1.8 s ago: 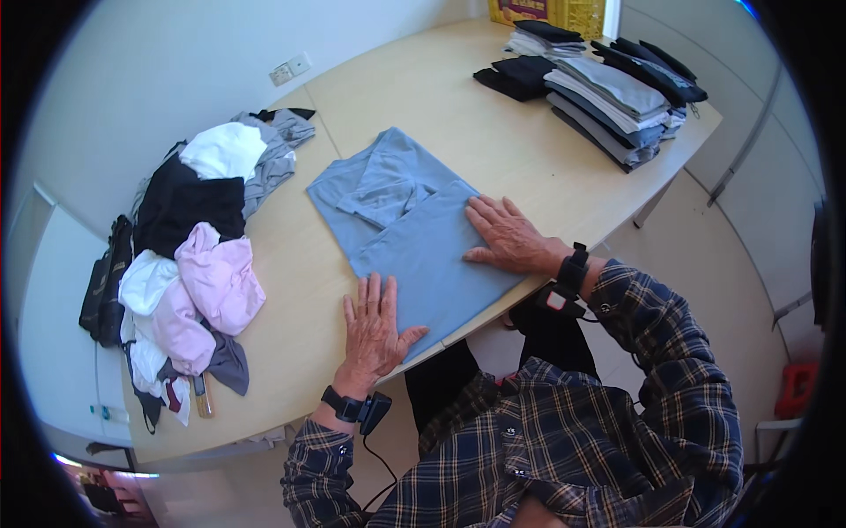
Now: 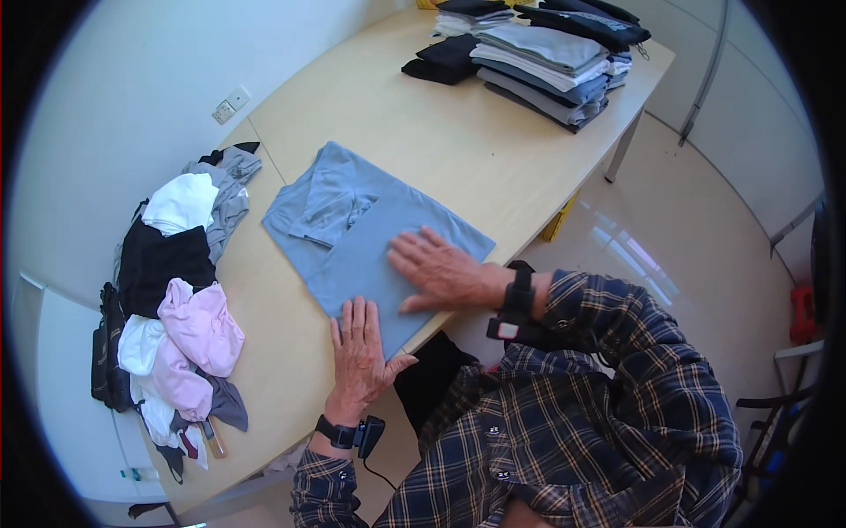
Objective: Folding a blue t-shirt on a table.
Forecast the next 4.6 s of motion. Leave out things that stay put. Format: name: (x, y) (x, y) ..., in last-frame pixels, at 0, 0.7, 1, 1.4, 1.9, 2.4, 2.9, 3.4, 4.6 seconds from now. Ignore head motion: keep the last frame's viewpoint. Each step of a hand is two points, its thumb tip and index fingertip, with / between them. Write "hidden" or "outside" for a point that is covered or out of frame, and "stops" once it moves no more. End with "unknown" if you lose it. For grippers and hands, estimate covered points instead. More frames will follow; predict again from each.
blue t-shirt: (369, 244) (369, 244) (369, 244) (368, 249) (366, 261) (361, 260) (355, 265) stops
right hand: (402, 308)/(393, 254) (413, 318)/(402, 260) (441, 270)/(438, 220) (455, 270)/(452, 223) (462, 257)/(454, 228) (407, 258)/(402, 260) (391, 209)/(384, 221) (402, 197)/(396, 190) (409, 256)/(403, 257)

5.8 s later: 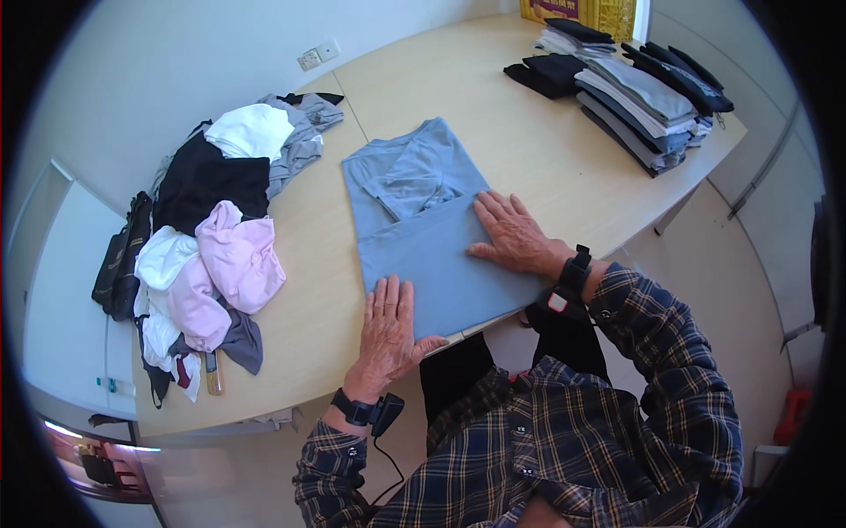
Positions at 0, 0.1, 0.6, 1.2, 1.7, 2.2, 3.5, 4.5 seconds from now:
blue t-shirt: (430, 227) (431, 225) (427, 233) (427, 233) (427, 233) (427, 233) (438, 260) (440, 256)
left hand: (443, 339)/(405, 285) (434, 332)/(399, 278) (413, 293)/(390, 242) (394, 288)/(366, 243) unknown
right hand: (472, 250)/(482, 201) (470, 246)/(481, 199) (447, 266)/(452, 215) (467, 243)/(484, 194) (494, 201)/(498, 180) (472, 227)/(475, 192) (538, 296)/(512, 288) (495, 184)/(488, 194)

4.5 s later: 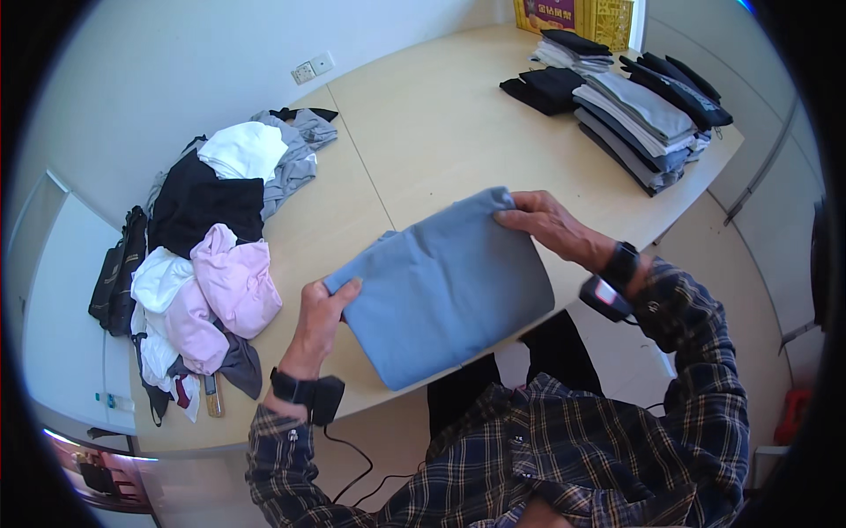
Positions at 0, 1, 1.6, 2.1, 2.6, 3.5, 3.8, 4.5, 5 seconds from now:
left hand: (357, 282)/(360, 290) (456, 327)/(436, 273) unknown
right hand: (498, 212)/(491, 222) (425, 293)/(416, 247) unknown

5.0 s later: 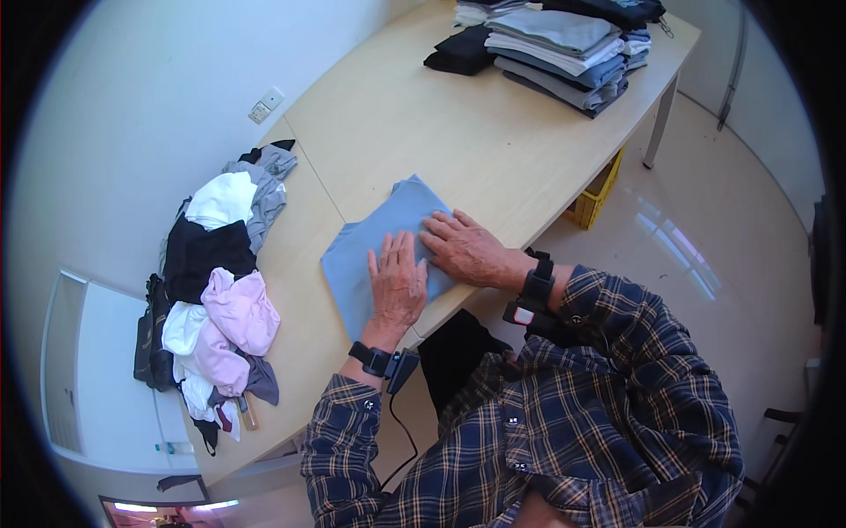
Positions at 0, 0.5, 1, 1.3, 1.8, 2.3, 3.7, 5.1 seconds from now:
blue t-shirt: (398, 260) (398, 260) (398, 260) (398, 260) (398, 260) (398, 260) (398, 260) (408, 308)
left hand: (424, 265)/(411, 235) (428, 265)/(412, 238) (432, 263)/(404, 235) (437, 260)/(403, 237) (410, 265)/(376, 233) unknown

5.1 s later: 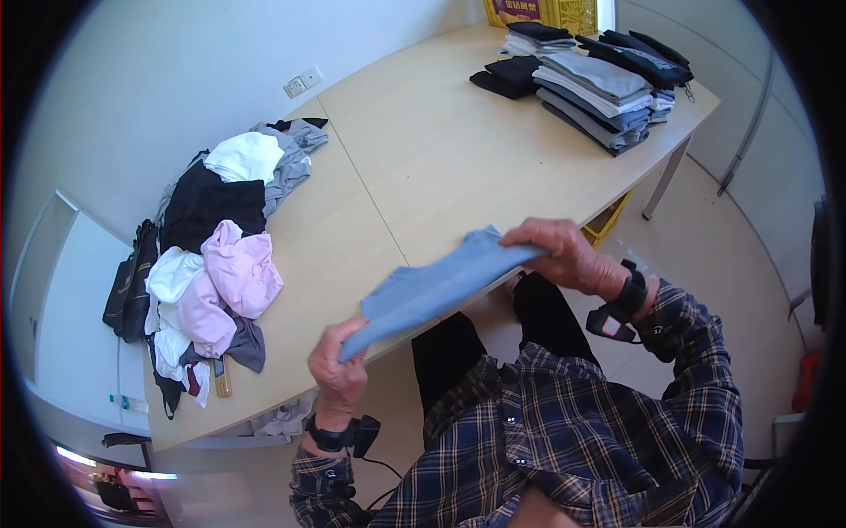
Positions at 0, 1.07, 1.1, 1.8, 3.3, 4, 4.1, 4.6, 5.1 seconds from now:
blue t-shirt: (440, 284) (433, 250) stops
left hand: (363, 344)/(363, 328) (417, 273)/(394, 234) (419, 272)/(396, 232) (411, 274)/(389, 235) unknown
right hand: (518, 265)/(504, 246) (460, 264)/(432, 246) (462, 270)/(434, 254) (523, 248)/(499, 240) (538, 255)/(506, 259) (619, 271)/(588, 280) (617, 280)/(587, 291) (616, 311)/(596, 323) (516, 307)/(518, 316)

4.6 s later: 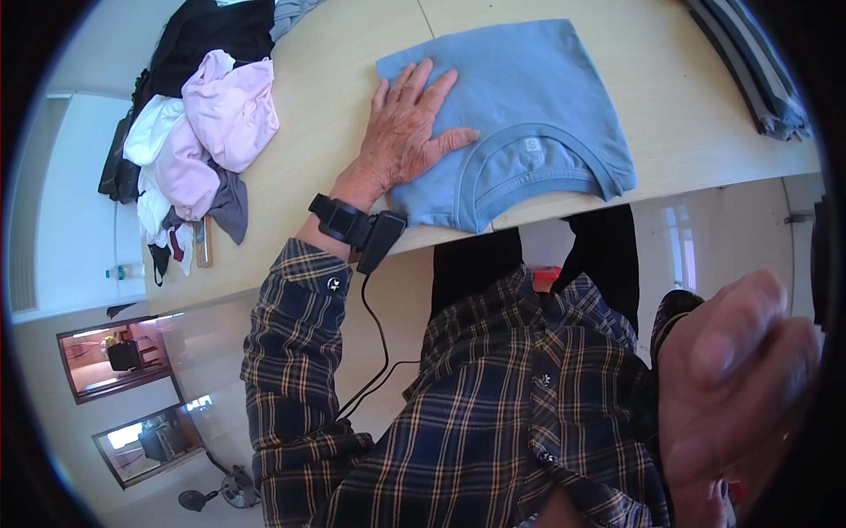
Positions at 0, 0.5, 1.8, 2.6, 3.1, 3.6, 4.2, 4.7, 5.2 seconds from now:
left hand: (474, 140)/(450, 75) (474, 140)/(451, 77) (504, 174)/(490, 93) (483, 119)/(458, 50) (454, 120)/(413, 59) (414, 125)/(367, 82) unknown
right hand: (732, 446)/(706, 436) (676, 459)/(663, 453) (549, 121)/(576, 60) (479, 80)/(502, 28) (514, 63)/(542, 20) (515, 60)/(542, 19) (514, 60)/(542, 18) (510, 62)/(537, 19) (599, 6)/(583, 2)

